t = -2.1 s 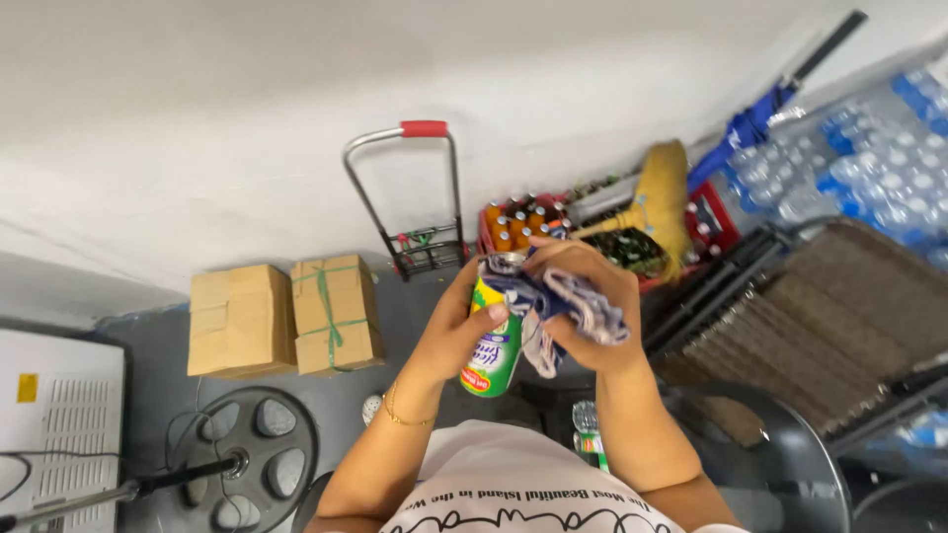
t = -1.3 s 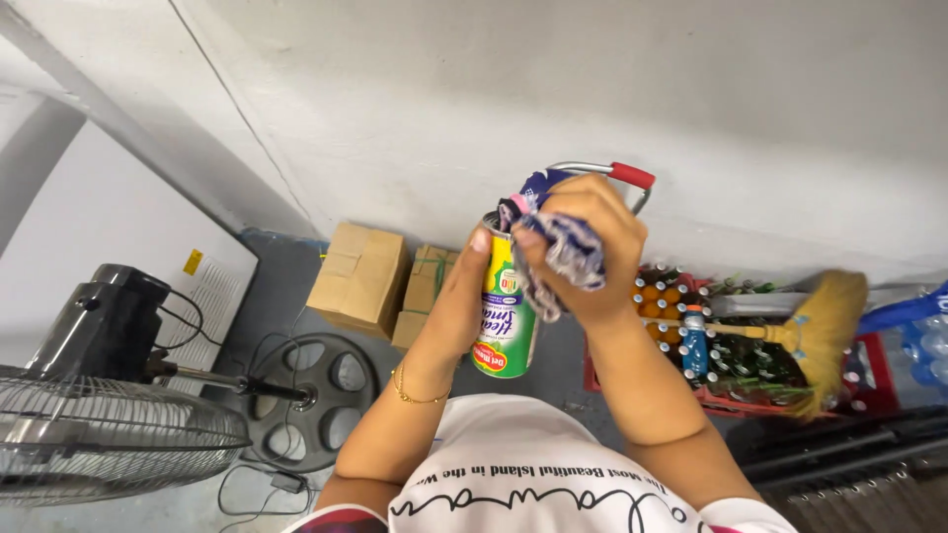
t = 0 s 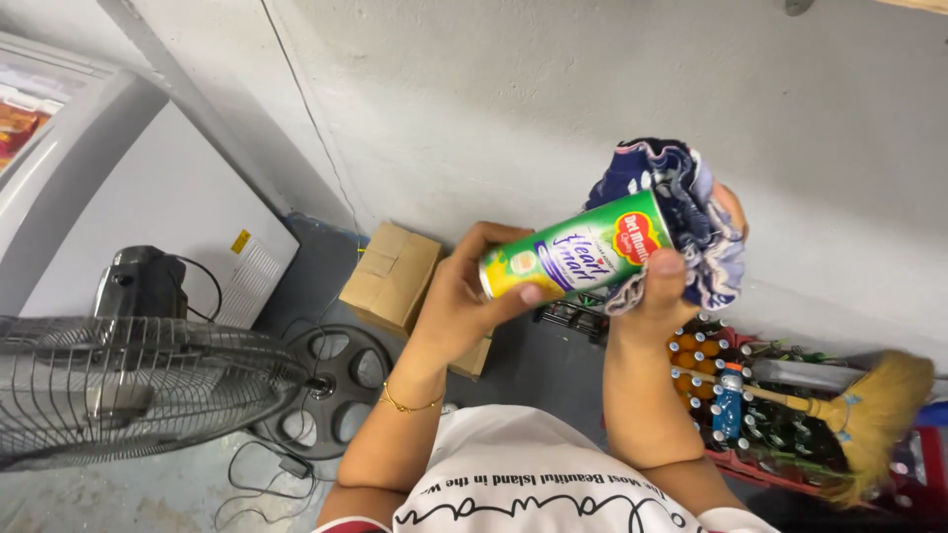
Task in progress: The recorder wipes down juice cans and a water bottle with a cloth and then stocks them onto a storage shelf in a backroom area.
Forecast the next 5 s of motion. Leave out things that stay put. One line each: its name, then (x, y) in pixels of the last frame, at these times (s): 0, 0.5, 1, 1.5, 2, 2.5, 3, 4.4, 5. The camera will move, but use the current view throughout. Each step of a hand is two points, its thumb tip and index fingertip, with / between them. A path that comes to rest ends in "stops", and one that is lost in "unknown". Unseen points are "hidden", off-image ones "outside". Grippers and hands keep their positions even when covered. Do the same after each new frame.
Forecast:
green Del Monte juice can: (575, 255) (533, 247) (649, 337) (681, 384) (682, 502) (667, 471) (680, 457) (633, 442) (578, 441)
navy and white patterned cloth: (681, 215) (591, 317) (714, 347) (709, 397) (798, 437) (791, 422) (812, 453) (722, 409) (646, 400)
left hand: (550, 305)/(533, 241) (505, 281)/(534, 246) (653, 374)/(637, 319) (656, 440)/(630, 352) (663, 461)/(692, 445) (653, 425)/(693, 397) (664, 437)/(672, 414) (629, 416)/(622, 370) (610, 434)/(567, 367)
right hand: (661, 245)/(704, 182) (537, 366)/(542, 324) (666, 368)/(699, 305) (611, 418)/(698, 413) (838, 517)/(841, 476) (781, 469)/(793, 431) (767, 491)/(881, 435) (691, 434)/(707, 396) (616, 421)/(639, 399)

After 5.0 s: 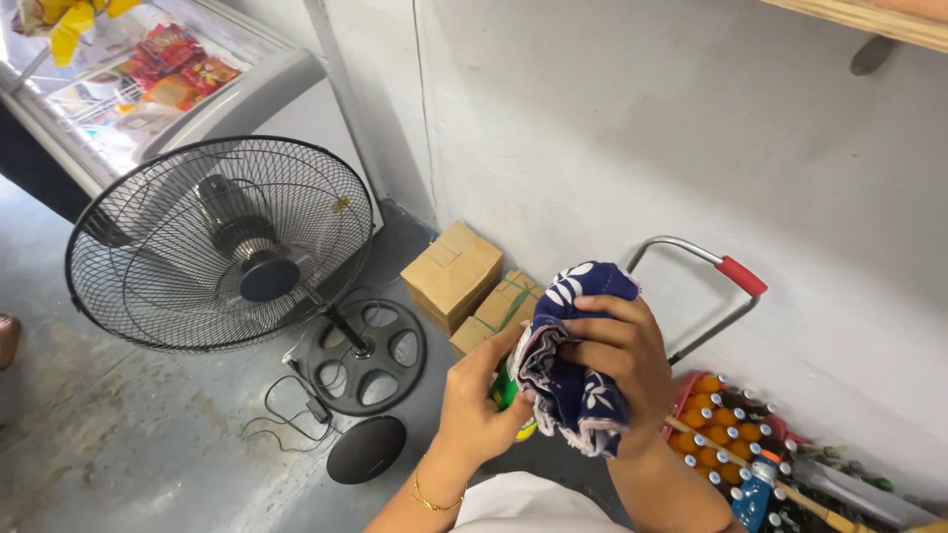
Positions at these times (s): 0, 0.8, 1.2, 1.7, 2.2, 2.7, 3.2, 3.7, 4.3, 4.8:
green Del Monte juice can: (511, 392) (511, 385) (509, 387) (523, 284) (547, 372) (542, 367) (554, 371) (548, 350) (543, 389) (492, 285)
navy and white patterned cloth: (572, 360) (561, 312) (541, 315) (547, 336) (595, 288) (584, 293) (566, 285) (598, 280) (595, 298) (534, 320)
left hand: (539, 392)/(525, 330) (491, 352)/(520, 324) (506, 347)/(506, 300) (531, 344)/(530, 296) (527, 335)/(564, 318) (524, 332)/(558, 326) (545, 332)/(548, 297) (526, 316)/(555, 292) (518, 344)/(554, 315) (454, 343)/(485, 276)
right hand: (542, 372)/(564, 354) (539, 343)/(552, 310) (496, 345)/(520, 312) (483, 359)/(509, 334) (586, 298)/(591, 284) (559, 301)/(571, 282) (543, 289)/(560, 280) (581, 283)/(592, 269) (601, 307)/(590, 292) (471, 354)/(493, 329)

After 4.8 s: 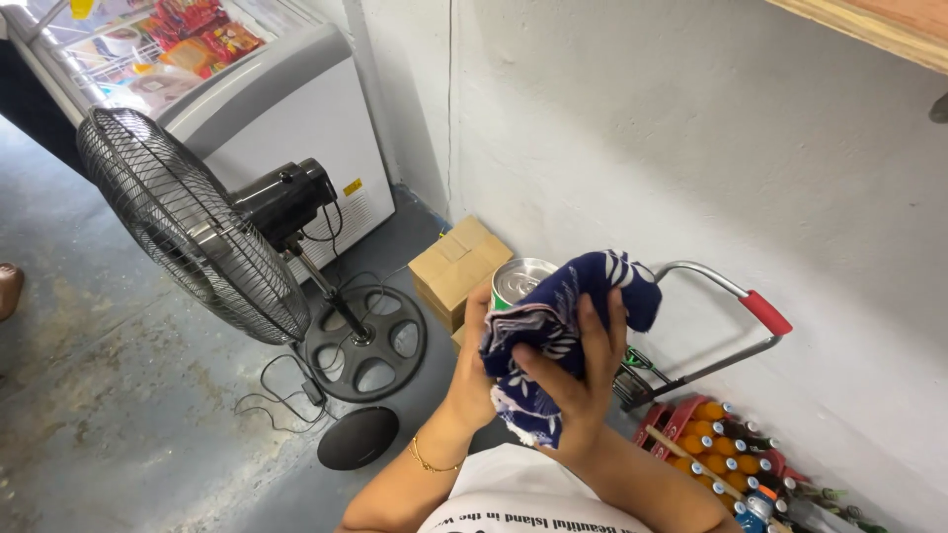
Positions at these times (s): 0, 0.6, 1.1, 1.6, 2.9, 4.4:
green Del Monte juice can: (518, 296) (536, 373) (527, 384) (513, 348) (534, 420) (567, 384)
navy and white patterned cloth: (560, 338) (575, 287) (532, 288) (557, 283) (607, 336) (644, 321)
left hand: (476, 358)/(510, 282) (511, 332)/(554, 291) (516, 338)/(520, 284) (491, 320)/(529, 289) (508, 389)/(575, 354) (568, 392)/(580, 332)
right hand: (488, 365)/(518, 344) (552, 304)/(561, 292) (493, 310)/(516, 281) (537, 313)/(546, 267) (634, 350)/(620, 343) (630, 332)/(630, 309)

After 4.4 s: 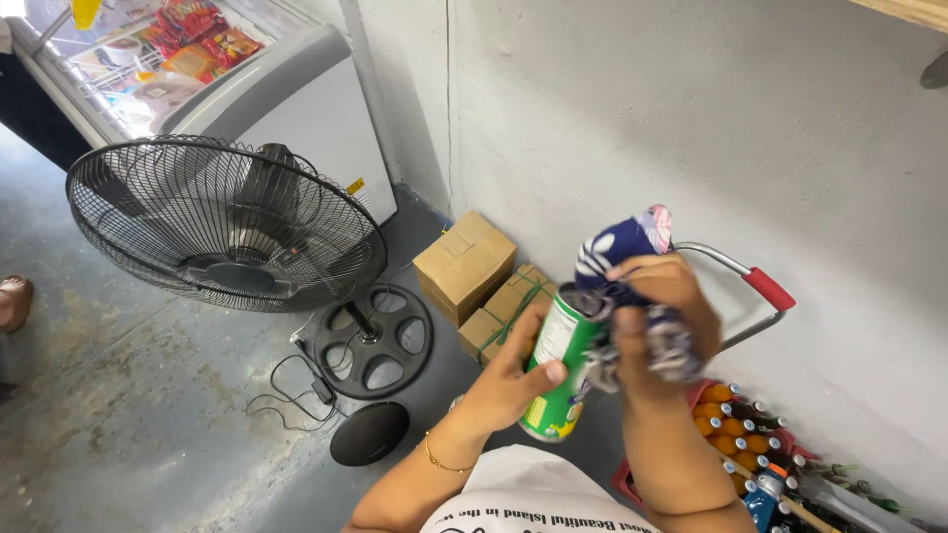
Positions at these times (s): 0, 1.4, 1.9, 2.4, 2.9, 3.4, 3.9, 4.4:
green Del Monte juice can: (563, 364) (484, 266) (537, 318) (582, 268) outside outside outside outside
navy and white patterned cloth: (634, 296) (513, 331) (588, 300) (646, 300) (881, 9) outside outside outside
left hand: (564, 372)/(574, 313) (448, 278)/(488, 245) (518, 325)/(561, 292) (599, 302)/(573, 235) outside outside outside outside
right hand: (620, 307)/(621, 286) (476, 362)/(485, 327) (547, 315)/(577, 261) (586, 311)/(622, 236) (803, 23)/outside outside outside outside

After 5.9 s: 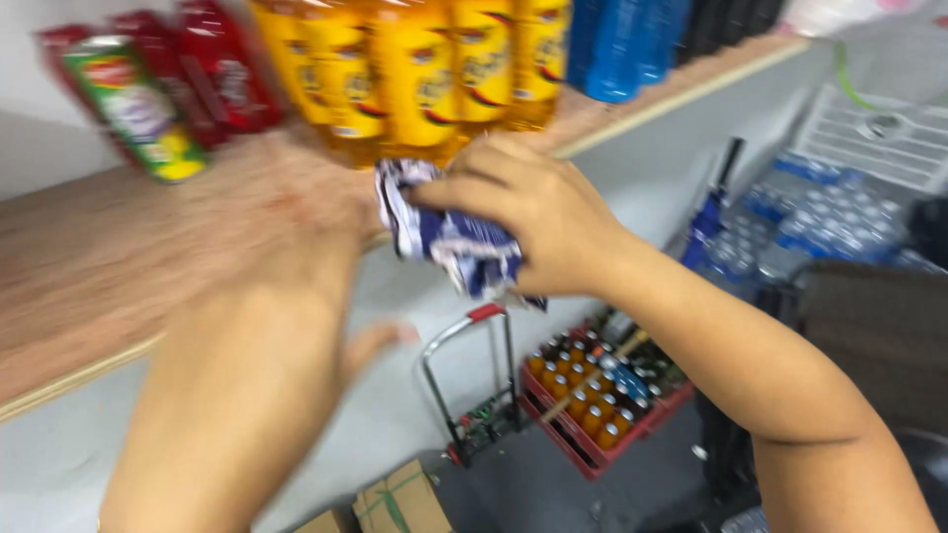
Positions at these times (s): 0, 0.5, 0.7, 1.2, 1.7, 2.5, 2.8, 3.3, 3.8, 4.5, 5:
green Del Monte juice can: hidden outside outside outside (816, 471) (832, 471) (876, 444) (898, 399) outside outside outside
navy and white patterned cloth: (452, 240) (865, 396) (933, 419) (895, 508) (791, 525) (814, 511) (850, 471) (755, 440) (678, 473) outside outside
left hand: (394, 335)/(353, 223) outside/(769, 454) (748, 480)/(761, 432) outside/(753, 523) (754, 494)/(765, 483) (784, 522)/(780, 499) (807, 483)/(810, 484) (740, 426)/(727, 409) outside/(614, 525) outside outside
right hand: (471, 255)/(420, 191) (848, 430)/(843, 365) (913, 425)/(910, 389) (875, 494)/(903, 490) (779, 524)/(804, 522) (795, 494)/(819, 497) (838, 453)/(849, 459) (725, 455)/(768, 413) (647, 506)/(659, 445) outside outside

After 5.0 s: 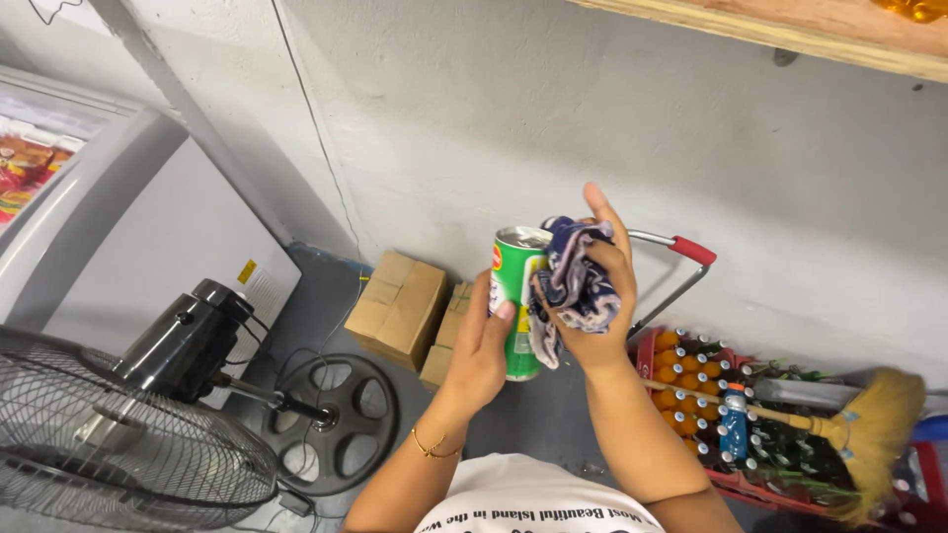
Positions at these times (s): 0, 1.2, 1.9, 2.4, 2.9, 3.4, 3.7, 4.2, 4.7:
green Del Monte juice can: (518, 301) (615, 362) (611, 411) (604, 394) (597, 354) (553, 357) (597, 389) (593, 365) (582, 368)
navy and white patterned cloth: (575, 284) (654, 313) (669, 362) (629, 325) (578, 364) (572, 355) (614, 324) (601, 341) (598, 333)
left hand: (505, 303)/(516, 261) (586, 356)/(580, 316) (572, 408)/(557, 353) (580, 374)/(592, 359) (524, 328)/(554, 302) (478, 328)/(514, 296) (548, 345)/(557, 297) (551, 350)/(559, 322) (560, 348)/(554, 318)
right hand: (527, 274)/(565, 255) (603, 325)/(654, 282) (647, 382)/(654, 351) (600, 331)/(609, 315) (537, 376)/(588, 321) (528, 371)/(570, 304) (565, 331)/(610, 273) (554, 335)/(595, 295) (570, 327)/(587, 309)

